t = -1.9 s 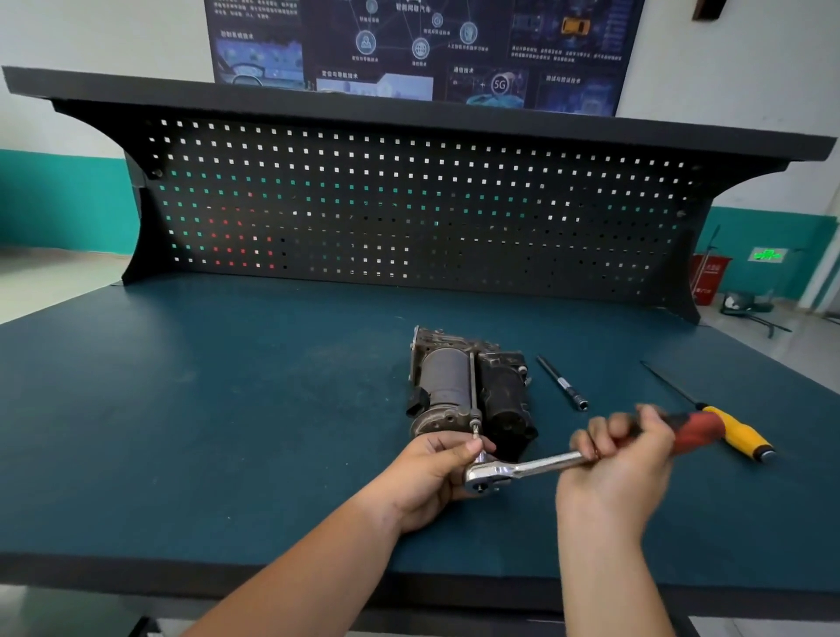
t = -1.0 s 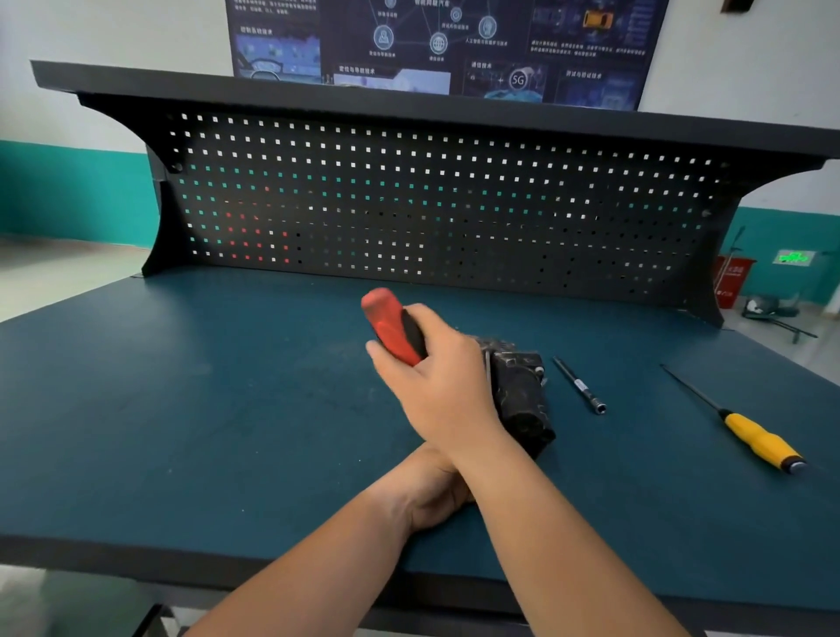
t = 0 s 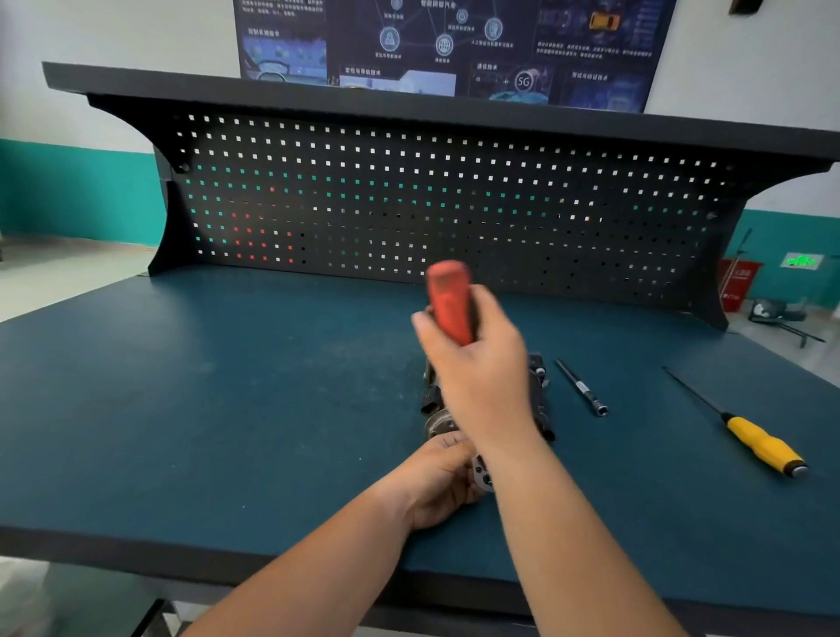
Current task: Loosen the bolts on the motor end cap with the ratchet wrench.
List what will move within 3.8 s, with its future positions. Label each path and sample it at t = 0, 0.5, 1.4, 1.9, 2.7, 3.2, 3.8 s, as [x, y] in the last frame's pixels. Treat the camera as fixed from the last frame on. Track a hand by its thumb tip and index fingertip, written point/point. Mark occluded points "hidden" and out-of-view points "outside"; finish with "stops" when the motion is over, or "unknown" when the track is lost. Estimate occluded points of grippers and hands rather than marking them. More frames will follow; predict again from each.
red-handled ratchet wrench: [462, 352] [580, 396] [419, 353] [610, 453] [405, 359] [600, 479] [437, 346]
right hand: [416, 312]/[438, 327] [582, 323]/[600, 331] [369, 332]/[391, 337] [664, 398]/[661, 415] [360, 338]/[377, 344] [670, 446]/[661, 455] [388, 319]/[407, 327]

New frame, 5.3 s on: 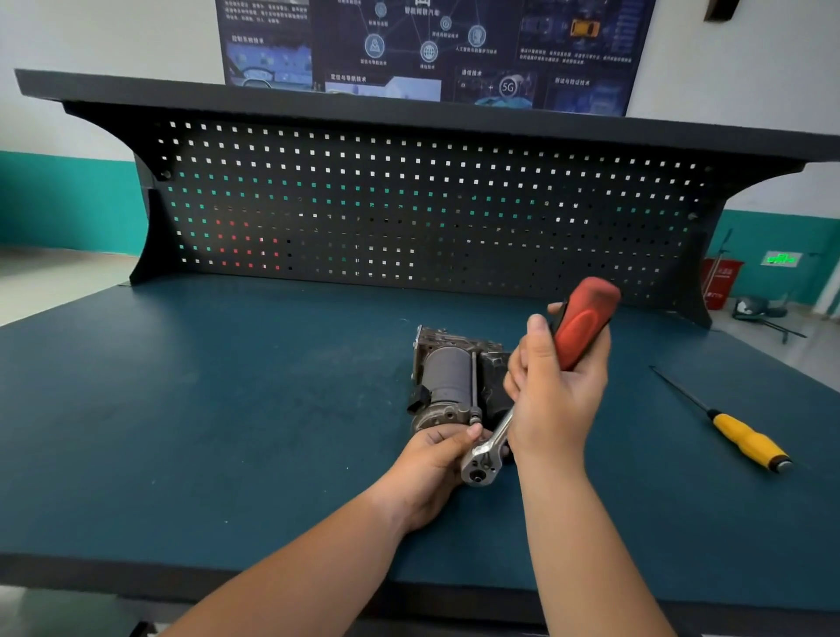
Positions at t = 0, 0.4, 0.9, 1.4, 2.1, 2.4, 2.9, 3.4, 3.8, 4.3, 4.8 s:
red-handled ratchet wrench: [549, 376] [530, 338] [534, 336] [474, 320] [520, 342] [478, 335] [554, 357] [457, 332] [559, 361] [457, 342] [552, 356]
left hand: [485, 431]/[504, 445] [487, 391]/[490, 411] [491, 400]/[482, 414] [489, 408]/[490, 413] [487, 392]/[496, 402] [483, 415]/[478, 412] [487, 397]/[499, 406] [492, 411]/[492, 412] [487, 396]/[490, 409] [495, 407]/[498, 408] [487, 399]/[486, 411]
right hand: [532, 316]/[547, 315] [516, 289]/[527, 287] [523, 288]/[534, 283] [441, 302]/[450, 290] [496, 320]/[498, 321] [448, 341]/[448, 327] [591, 333]/[552, 333] [455, 340]/[439, 311] [589, 343]/[559, 336] [452, 341]/[434, 324] [581, 329]/[545, 331]

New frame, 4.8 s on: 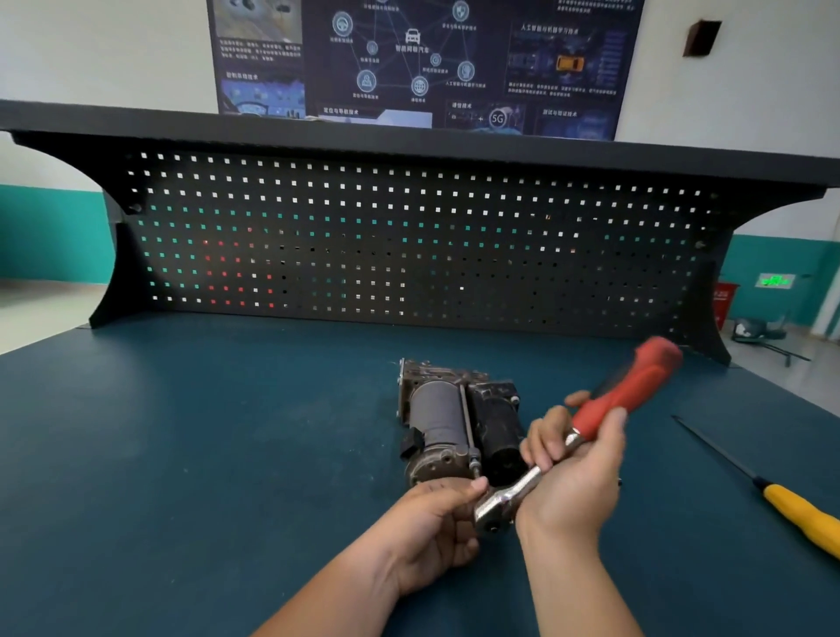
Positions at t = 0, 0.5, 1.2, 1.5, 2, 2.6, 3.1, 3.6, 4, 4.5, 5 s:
red-handled ratchet wrench: [576, 437] [483, 416] [443, 435] [532, 424] [518, 416] [589, 449] [436, 435] [589, 447] [423, 451] [590, 449] [459, 427]
left hand: [493, 488]/[492, 505] [498, 494]/[494, 500] [496, 485]/[502, 487] [500, 494]/[486, 510] [498, 491]/[493, 510] [494, 480]/[491, 508] [499, 487]/[501, 496] [499, 488]/[492, 504] unknown
right hand: [613, 402]/[566, 405] [472, 417]/[454, 408] [425, 445]/[412, 420] [529, 414]/[506, 404] [521, 400]/[492, 397] [615, 427]/[587, 428] [423, 443]/[411, 420] [616, 427]/[593, 419] [409, 443]/[395, 402] [616, 422]/[593, 411] [440, 439]/[424, 424]

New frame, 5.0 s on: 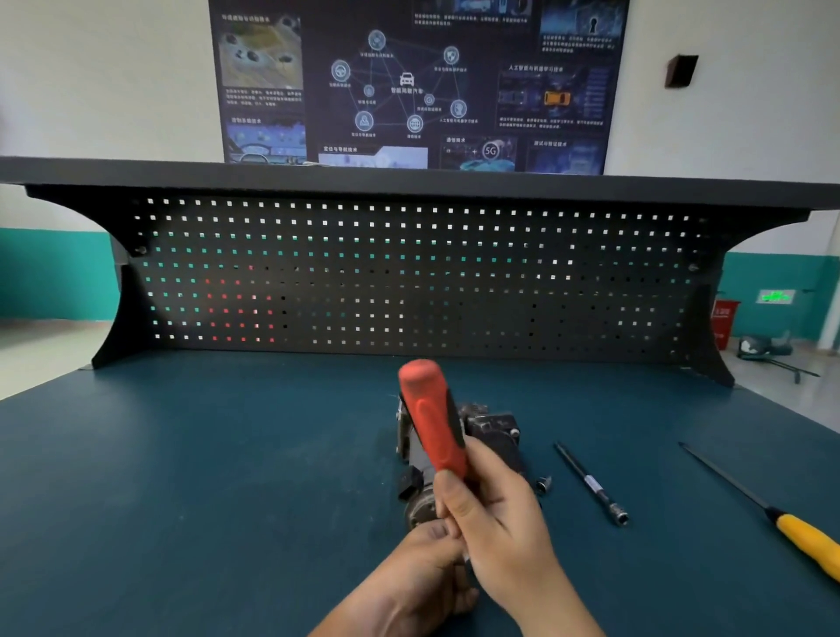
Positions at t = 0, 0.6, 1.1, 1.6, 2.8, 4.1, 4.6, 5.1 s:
red-handled ratchet wrench: [451, 469] [527, 446] [559, 475] [500, 452] [471, 464] [587, 487] [432, 491] [587, 488]
left hand: [497, 546]/[490, 543] [498, 532]/[482, 555] [498, 532]/[486, 554] [497, 537]/[491, 553] [503, 536]/[511, 547] [499, 525]/[482, 549] unknown
right hand: [432, 483]/[417, 467] [528, 431]/[502, 430] [564, 452]/[542, 444] [472, 445]/[469, 424] [447, 466]/[444, 429] [609, 454]/[591, 457] [397, 499]/[401, 436] [613, 471]/[595, 453]

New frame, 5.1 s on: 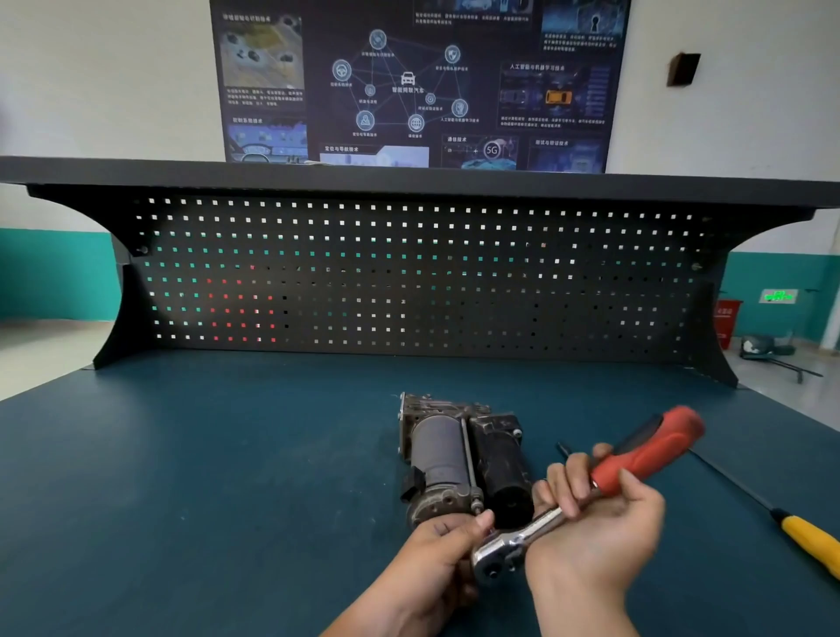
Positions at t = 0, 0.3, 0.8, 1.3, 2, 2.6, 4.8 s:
red-handled ratchet wrench: [592, 491] [525, 460] [585, 480] [422, 499] [562, 471] [525, 465] [563, 477]
left hand: [496, 518]/[486, 559] [509, 536]/[504, 551] [498, 520]/[489, 554] unknown
right hand: [619, 474]/[600, 456] [510, 448]/[507, 424] [601, 453]/[588, 442] [394, 509]/[395, 452] [543, 440]/[542, 442] [481, 448]/[489, 442] [543, 442]/[565, 432]

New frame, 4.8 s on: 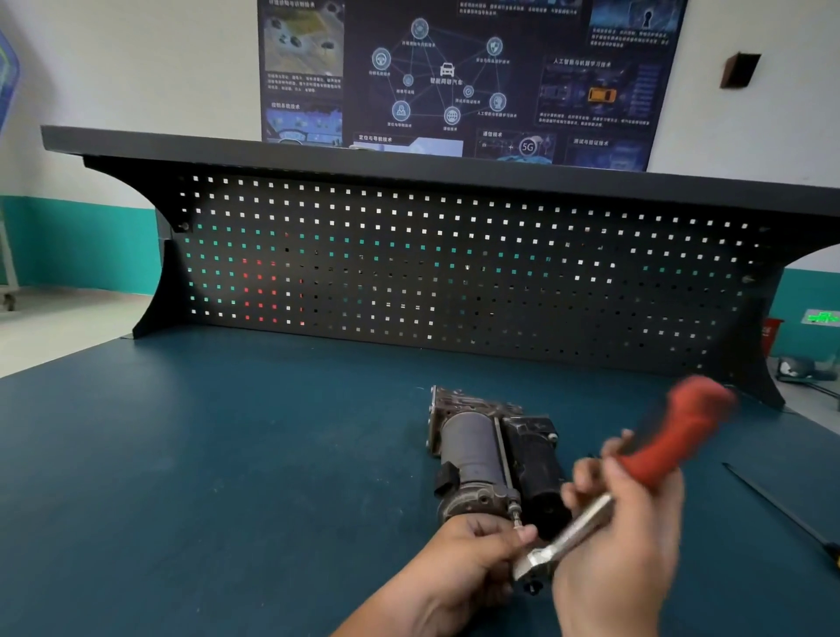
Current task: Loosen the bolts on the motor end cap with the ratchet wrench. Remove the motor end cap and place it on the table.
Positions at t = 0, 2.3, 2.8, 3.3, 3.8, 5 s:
red-handled ratchet wrench: [619, 489] [649, 503] [463, 514] [620, 484] [638, 489] [685, 522]
left hand: [558, 551]/[537, 563] [550, 542]/[535, 546] unknown
right hand: [597, 450]/[625, 441] [638, 483]/[637, 489] [433, 521]/[436, 506] [581, 473]/[573, 465] [606, 476]/[602, 462] [634, 462]/[623, 419]

